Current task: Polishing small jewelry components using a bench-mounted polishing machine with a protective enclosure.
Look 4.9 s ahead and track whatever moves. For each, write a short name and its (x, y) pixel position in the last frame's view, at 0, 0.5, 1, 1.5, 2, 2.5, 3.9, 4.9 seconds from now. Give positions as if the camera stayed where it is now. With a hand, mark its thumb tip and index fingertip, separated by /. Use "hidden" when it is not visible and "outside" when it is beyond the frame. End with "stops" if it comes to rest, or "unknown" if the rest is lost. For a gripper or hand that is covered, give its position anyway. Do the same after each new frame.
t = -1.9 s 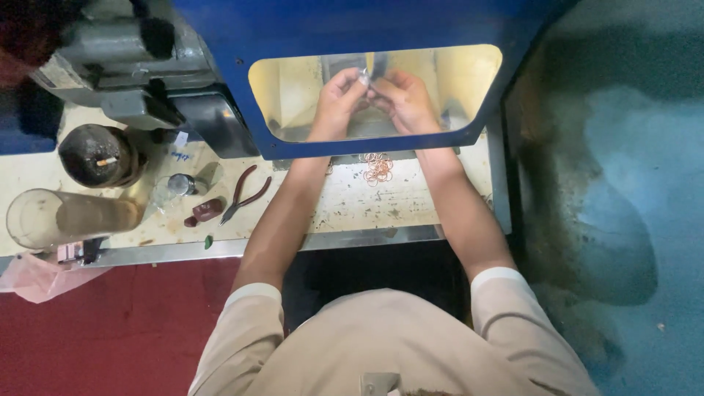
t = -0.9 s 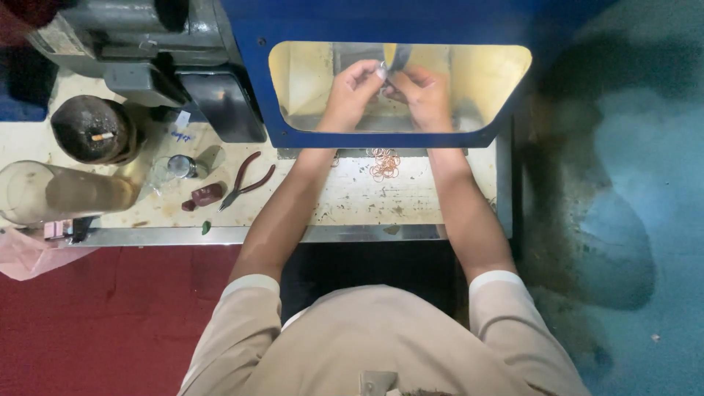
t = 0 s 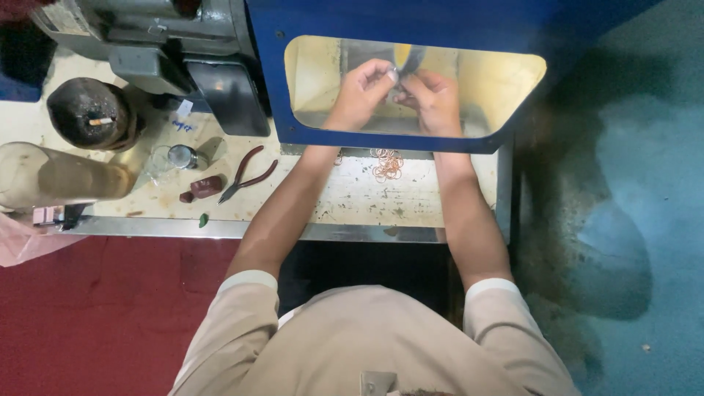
small metal ring: (396, 76) (371, 56) (361, 52) (364, 55) (390, 82) (395, 79) (393, 91) (397, 71)
green polishing compound lump: hidden (375, 106) (392, 70) (381, 105) hidden hidden hidden hidden
left hand: (397, 75)/(398, 77) (370, 58)/(370, 61) (362, 50)/(352, 51) (365, 53)/(362, 46) (388, 79)/(393, 69) (392, 76)/(400, 75) (391, 89)/(393, 93) (395, 72)/(398, 74)
right hand: (401, 74)/(400, 83) (374, 129)/(369, 113) (393, 74)/(389, 79) (380, 110)/(378, 104) (393, 89)/(397, 96) (397, 79)/(399, 93) (393, 97)/(394, 107) (400, 77)/(406, 84)

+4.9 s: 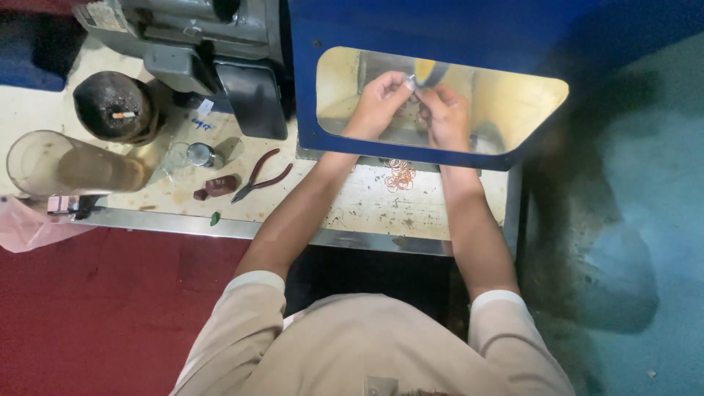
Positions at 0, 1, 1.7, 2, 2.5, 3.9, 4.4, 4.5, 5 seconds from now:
left hand: (412, 84)/(414, 86) (416, 93)/(412, 89) (416, 84)/(417, 81) (411, 86)/(413, 82) (420, 94)/(418, 87) (413, 85)/(414, 88) (406, 85)/(406, 89) (409, 98)/(412, 101) (414, 92)/(419, 91)
right hand: (416, 89)/(421, 96) (418, 90)/(416, 91) (418, 90)/(425, 91) (413, 92)/(421, 93) (415, 91)/(420, 92) (417, 88)/(417, 93) (411, 87)/(409, 87) (414, 100)/(413, 101) (419, 90)/(421, 101)

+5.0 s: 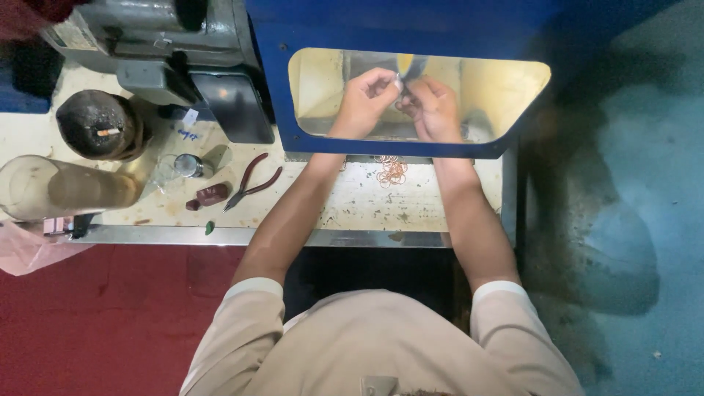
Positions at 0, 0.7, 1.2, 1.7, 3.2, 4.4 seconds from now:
small metal ring: (400, 82) (401, 83) (396, 79) (399, 81) (381, 211) (394, 79)
left hand: (401, 85)/(406, 84) (402, 82)/(405, 82) (389, 80)/(392, 79) (393, 81)/(398, 80) (360, 62)/(366, 66) (391, 75)/(398, 80)
right hand: (407, 83)/(410, 95) (405, 87)/(404, 85) (397, 82)/(397, 79) (402, 81)/(405, 96) (377, 220)/(377, 205) (396, 84)/(399, 86)

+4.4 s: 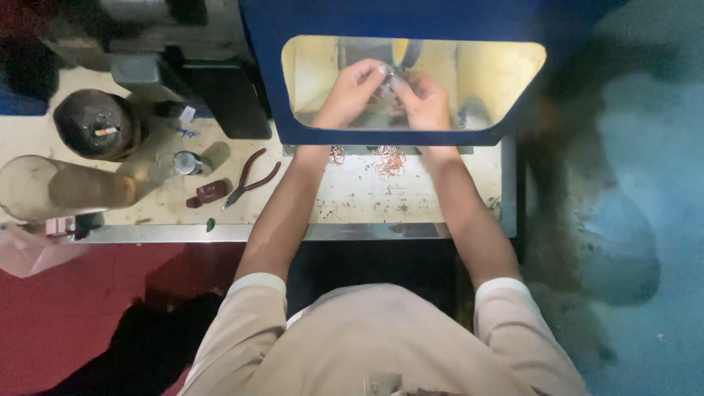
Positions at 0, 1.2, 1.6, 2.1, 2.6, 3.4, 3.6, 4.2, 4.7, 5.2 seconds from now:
small metal ring: (388, 73) (394, 72) (396, 73) (399, 85) (398, 89) (406, 77) (406, 77) (407, 111) (383, 230) (386, 229)
left hand: (385, 69)/(392, 73) (395, 68)/(396, 63) (395, 72)/(399, 68) (400, 85)/(404, 77) (400, 87)/(401, 78) (410, 81)/(419, 80) (411, 81)/(420, 81) (382, 67)/(386, 69) (373, 69)/(380, 74) (373, 71)/(380, 77)
right hand: (391, 78)/(394, 79) (396, 73)/(397, 78) (398, 74)/(395, 82) (400, 86)/(403, 86) (397, 86)/(403, 88) (412, 72)/(413, 77) (412, 71)/(413, 77) (408, 112)/(405, 113) (379, 240)/(382, 233) (380, 239)/(386, 231)

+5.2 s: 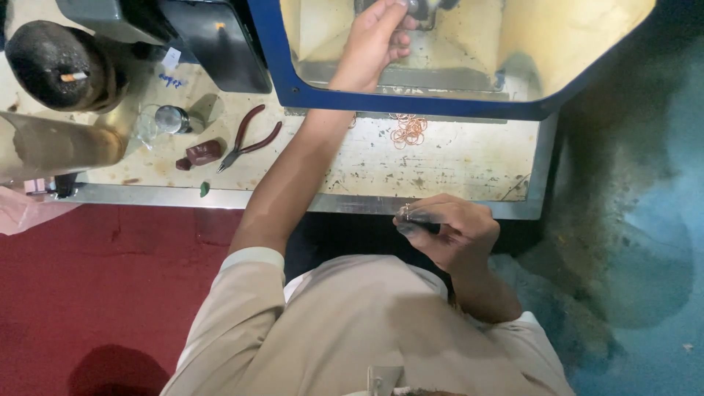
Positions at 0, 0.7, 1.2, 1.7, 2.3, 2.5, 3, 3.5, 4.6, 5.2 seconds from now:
small metal ring: (406, 212) (427, 18) (433, 17) (435, 13) (433, 13) (432, 14) (429, 24) (436, 17) (427, 11) (435, 18)
left hand: (404, 6)/(411, 14) (422, 14)/(435, 12) (425, 19)/(431, 14) (429, 13)/(433, 1) (429, 11)/(436, 4) (430, 14)/(439, 10) (419, 21)/(425, 18) (426, 19)/(433, 12) (420, 11)/(425, 3) (427, 18)/(433, 12)
right hand: (399, 223)/(406, 214) (431, 23)/(432, 20) (434, 24)/(434, 19) (440, 14)/(436, 25) (436, 11)/(434, 22) (439, 13)/(433, 20) (435, 26)/(435, 21) (435, 21)/(434, 28) (433, 14)/(433, 30) (434, 22)/(433, 24)

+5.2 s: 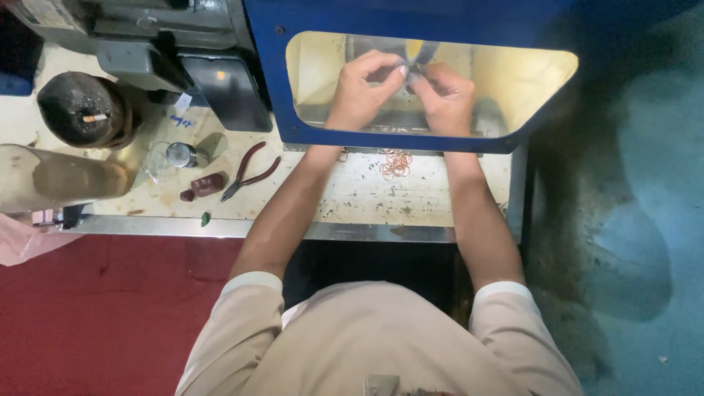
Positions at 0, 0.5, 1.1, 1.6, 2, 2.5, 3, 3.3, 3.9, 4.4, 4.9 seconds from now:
small metal ring: (409, 70) (407, 68) (405, 66) (398, 78) (400, 70) (401, 66) (384, 118) (382, 212) (381, 211) (349, 153) hidden
left hand: (403, 70)/(408, 66) (403, 66)/(407, 61) (401, 66)/(409, 64) (397, 73)/(400, 77) (396, 68)/(401, 67) (397, 64)/(403, 62) (381, 54)/(382, 47) (374, 50)/(378, 47) (374, 51)/(378, 47) (372, 47)/(377, 47) (372, 46)/(381, 46)
right hand: (409, 74)/(408, 75) (410, 69)/(410, 76) (409, 67)/(406, 79) (399, 85)/(403, 77) (405, 69)/(405, 67) (403, 64)/(403, 66) (381, 121)/(384, 120) (378, 209)/(372, 214) (377, 207)/(368, 214) (359, 147)/(362, 152) (397, 166)/(405, 154)

